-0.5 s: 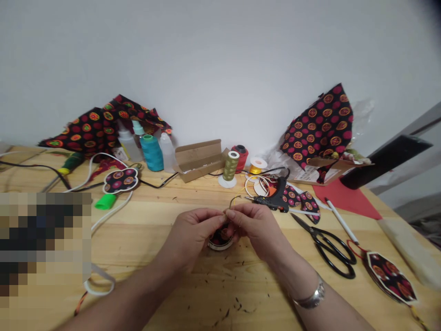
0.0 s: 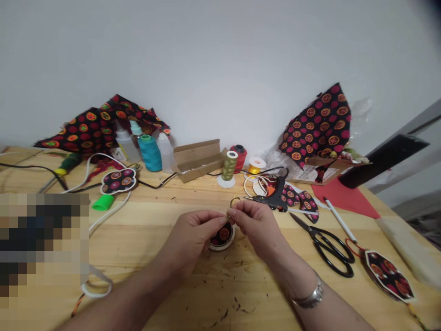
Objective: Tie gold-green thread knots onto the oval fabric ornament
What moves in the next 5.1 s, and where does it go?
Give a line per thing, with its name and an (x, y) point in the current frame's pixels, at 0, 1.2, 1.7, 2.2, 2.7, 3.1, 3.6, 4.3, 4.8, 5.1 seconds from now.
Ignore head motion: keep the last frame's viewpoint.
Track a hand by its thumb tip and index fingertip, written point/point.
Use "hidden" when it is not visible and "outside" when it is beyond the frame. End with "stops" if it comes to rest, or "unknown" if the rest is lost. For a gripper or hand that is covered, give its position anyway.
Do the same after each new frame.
left hand: (230, 218)/(233, 224) (229, 217)/(231, 224) (225, 214)/(228, 220) (229, 217)/(231, 221) (224, 214)/(224, 216) (224, 214)/(224, 216) (226, 214)/(229, 223) (228, 217)/(229, 227) (228, 219)/(228, 225) (228, 222)/(228, 222)
right hand: (228, 211)/(232, 221) (228, 210)/(233, 221) (228, 210)/(230, 218) (228, 210)/(232, 220) (222, 220)/(224, 227) (219, 223)/(220, 228) (223, 214)/(222, 213) (228, 212)/(231, 218) (235, 210)/(233, 213) (234, 209)/(234, 213)

